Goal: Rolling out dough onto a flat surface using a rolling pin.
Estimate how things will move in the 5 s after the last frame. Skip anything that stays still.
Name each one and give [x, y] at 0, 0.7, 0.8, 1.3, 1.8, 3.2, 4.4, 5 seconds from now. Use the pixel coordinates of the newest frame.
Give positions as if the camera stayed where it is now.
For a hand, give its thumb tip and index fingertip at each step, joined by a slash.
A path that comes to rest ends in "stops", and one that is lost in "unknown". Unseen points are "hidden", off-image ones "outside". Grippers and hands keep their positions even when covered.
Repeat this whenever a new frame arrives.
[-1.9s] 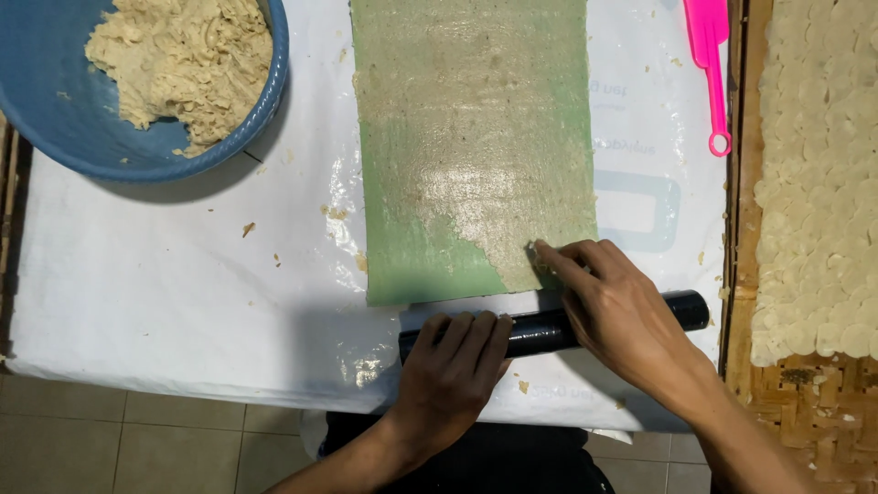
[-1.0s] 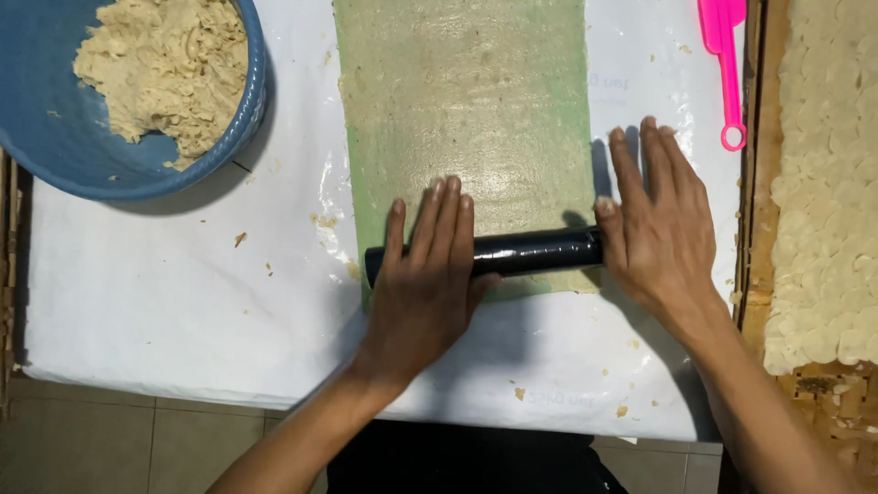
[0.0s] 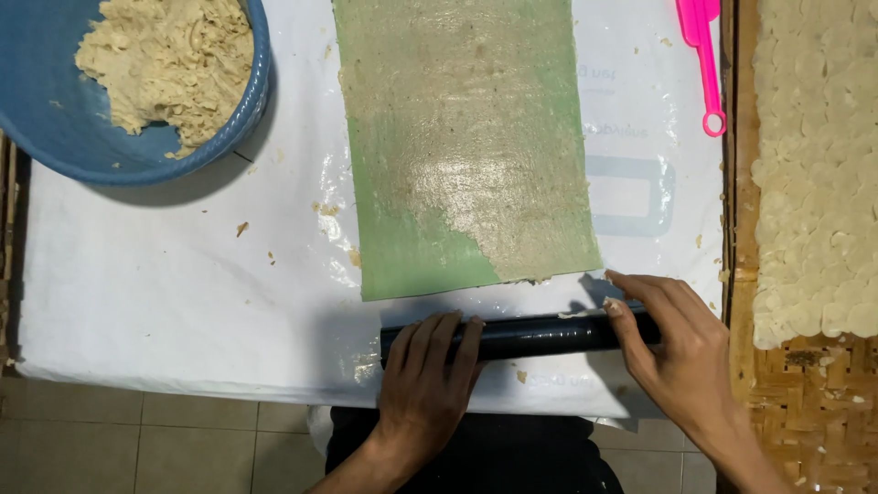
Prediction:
black rolling pin: [540, 335] [529, 335] [530, 333] [534, 327] [498, 333] [470, 327] [508, 321] [505, 322]
small lump of dough: hidden hidden hidden hidden hidden outside [430, 216] [418, 218]
left hand: [483, 355]/[476, 316] [469, 353]/[473, 320] [469, 349]/[473, 317] [474, 343]/[476, 309] [441, 342]/[444, 314] [418, 335]/[420, 304] [479, 337]/[447, 286] [476, 338]/[445, 286]
right hand: [616, 304]/[617, 277] [607, 347]/[587, 306] [647, 340]/[616, 300] [589, 282]/[598, 236] [438, 209]/[431, 191] outside [452, 214]/[438, 178] [453, 215]/[442, 195]

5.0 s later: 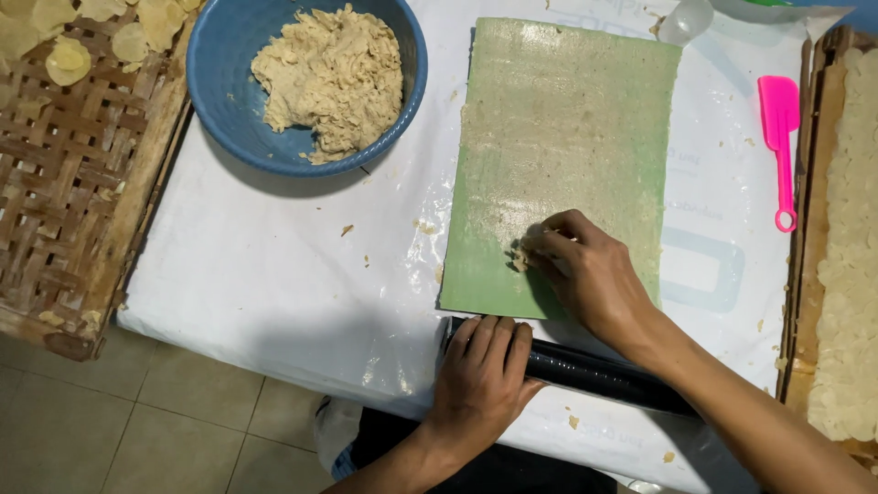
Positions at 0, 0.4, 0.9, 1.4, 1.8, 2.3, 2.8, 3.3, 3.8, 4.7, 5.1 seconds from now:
black rolling pin: [576, 369] [575, 370] [575, 382] [524, 244] [523, 233] [523, 229] [530, 250] [524, 235] [527, 237] [525, 334] [525, 367]
left hand: [542, 381]/[527, 323] [543, 383]/[530, 327] [527, 392]/[515, 337] [496, 258]/[475, 212] [507, 223]/[473, 163] [500, 210]/[468, 152] [491, 265]/[473, 200] [478, 248]/[478, 210] [510, 183]/[480, 135] [490, 379]/[481, 334] [481, 380]/[464, 344]
right hand: [539, 264]/[532, 245] [536, 282]/[522, 250] [534, 290]/[524, 249] [574, 225]/[577, 209] [565, 192]/[575, 148] [571, 183]/[589, 135] [532, 295]/[576, 194] [506, 315]/[540, 207] [581, 178]/[618, 136] [583, 395]/[596, 337] [555, 379]/[547, 336]

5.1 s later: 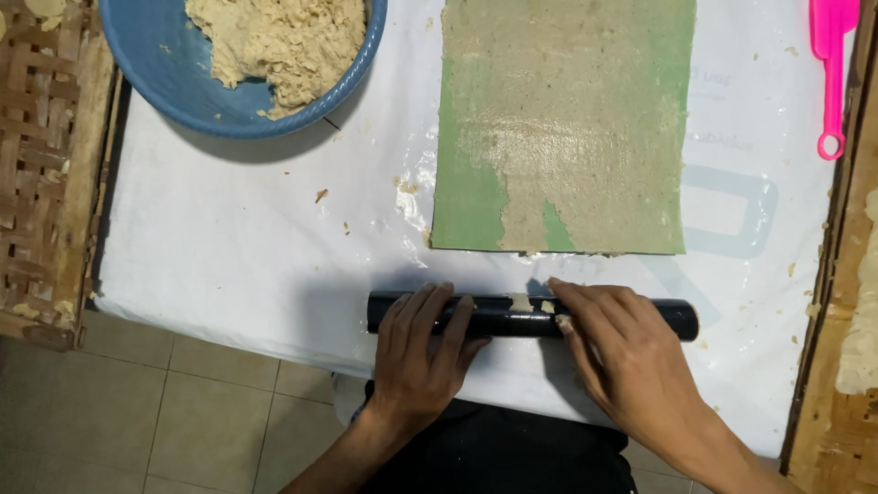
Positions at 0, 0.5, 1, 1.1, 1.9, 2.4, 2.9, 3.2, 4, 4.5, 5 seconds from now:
black rolling pin: [532, 316] [540, 320] [539, 317] [542, 316] [562, 190] [564, 197] [566, 197] [566, 233] [565, 292] [570, 223] [574, 183]
left hand: [488, 331]/[466, 296] [487, 334]/[475, 302] [494, 332]/[478, 298] [498, 337]/[485, 295] [538, 206]/[506, 133] [535, 203]/[496, 134] [541, 202]/[501, 131] [535, 280]/[507, 213] [505, 326]/[494, 281] [509, 236]/[502, 196] [518, 151]/[488, 81]
right hand: [566, 327]/[556, 282] [544, 342]/[511, 305] [561, 221]/[550, 198] [563, 229]/[552, 203] [594, 136]/[609, 77] [594, 152]/[609, 90] [603, 164]/[621, 104] [607, 238]/[627, 172] [625, 333]/[650, 270] [617, 188]/[629, 139] [622, 107]/[644, 45]

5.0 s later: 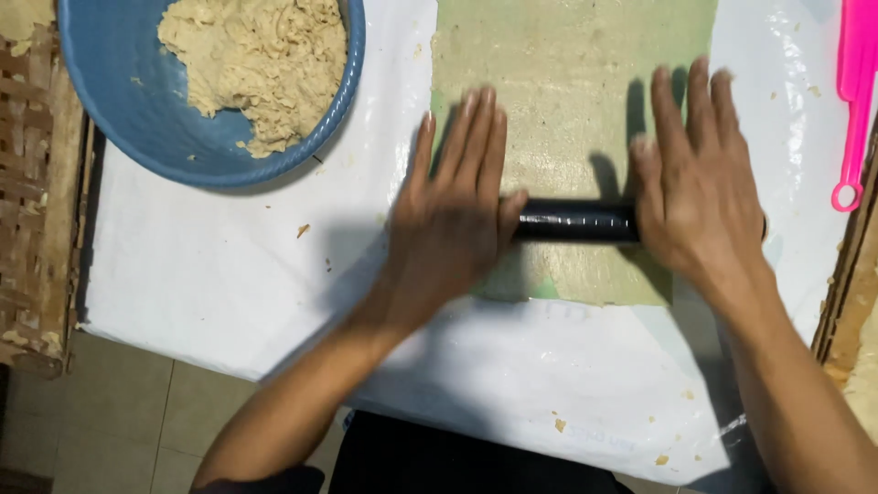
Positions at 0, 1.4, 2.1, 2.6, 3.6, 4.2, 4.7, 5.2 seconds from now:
black rolling pin: [582, 221] [595, 178] [591, 204] [599, 220] [607, 334] [595, 368] [606, 370] [607, 371]
thin strip of dough: hidden hidden hidden hidden hidden [610, 369] [610, 369] [657, 370]
left hand: [523, 186]/[493, 109] [527, 74]/outside [539, 133]/[487, 49] [548, 173]/[508, 94] [566, 410]/[539, 328] [515, 386]/[482, 341] [517, 381]/[487, 345] [516, 375]/[487, 346]
right hand: [638, 143]/[667, 71] [610, 99]/[661, 13] [599, 146]/[642, 67] [629, 134]/[672, 60] [676, 372]/[701, 302] [656, 352]/[682, 339] [738, 377]/[714, 339] [688, 365]/[678, 329]

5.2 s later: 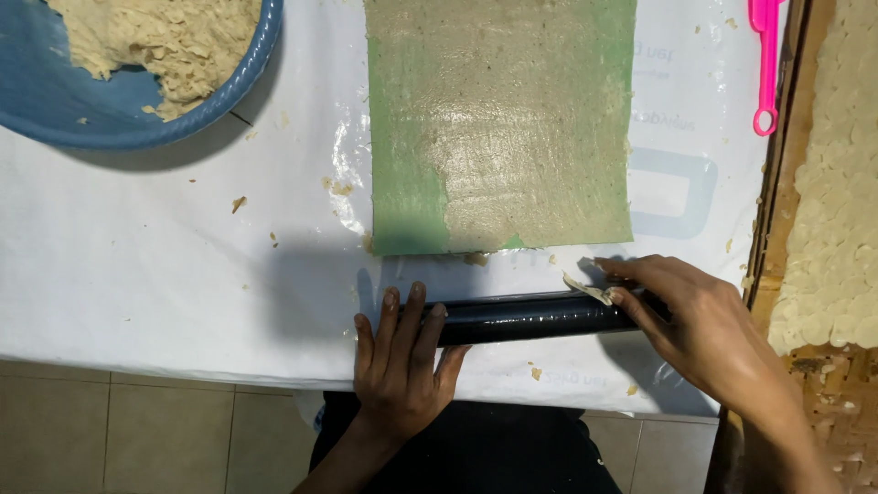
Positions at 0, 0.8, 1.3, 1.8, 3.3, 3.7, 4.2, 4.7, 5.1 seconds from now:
black rolling pin: [551, 316] [547, 311] [547, 312] [550, 314] [553, 316] [539, 217] [539, 258] [532, 319] [535, 319]
thin strip of dough: [590, 290] [511, 264] [439, 261] [477, 242] [506, 231] hidden hidden hidden hidden
left hand: [467, 335]/[435, 310] [467, 336]/[436, 305] [467, 338]/[437, 305] [471, 341]/[442, 305] [490, 324]/[507, 283] [507, 249]/[479, 167] [515, 349]/[480, 261] [463, 339]/[440, 311] [464, 338]/[442, 320]
right hand: [621, 298]/[610, 267] [553, 273]/[537, 253] [504, 264]/[465, 255] [520, 230]/[499, 215] [585, 244]/[576, 205] [575, 173]/[577, 130] [577, 273]/[608, 194] [588, 280]/[584, 254] [535, 341]/[508, 296]

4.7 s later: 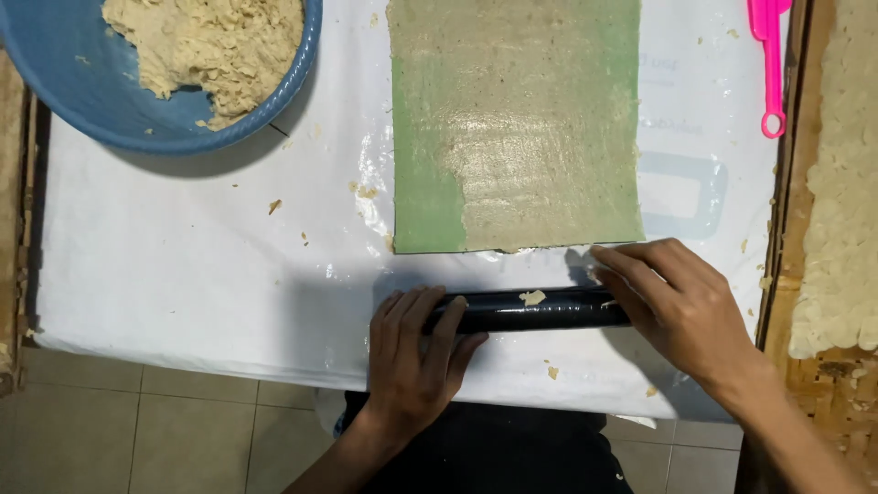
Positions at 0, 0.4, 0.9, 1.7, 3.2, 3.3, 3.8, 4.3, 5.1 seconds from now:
black rolling pin: [549, 309] [552, 311] [552, 311] [529, 312] [526, 317] [526, 315] [526, 316] [526, 311] [562, 290]
small lump of dough: hidden hidden hidden hidden hidden hidden hidden [178, 49] [455, 181]
right hand: [603, 276]/[599, 251] [552, 333]/[526, 288] [483, 246]/[463, 222] [345, 114]/[315, 69] [167, 99]/[196, 76] [182, 96]/[208, 79] [181, 88]/[198, 69] [181, 50]/[190, 44] [463, 183]/[461, 169]

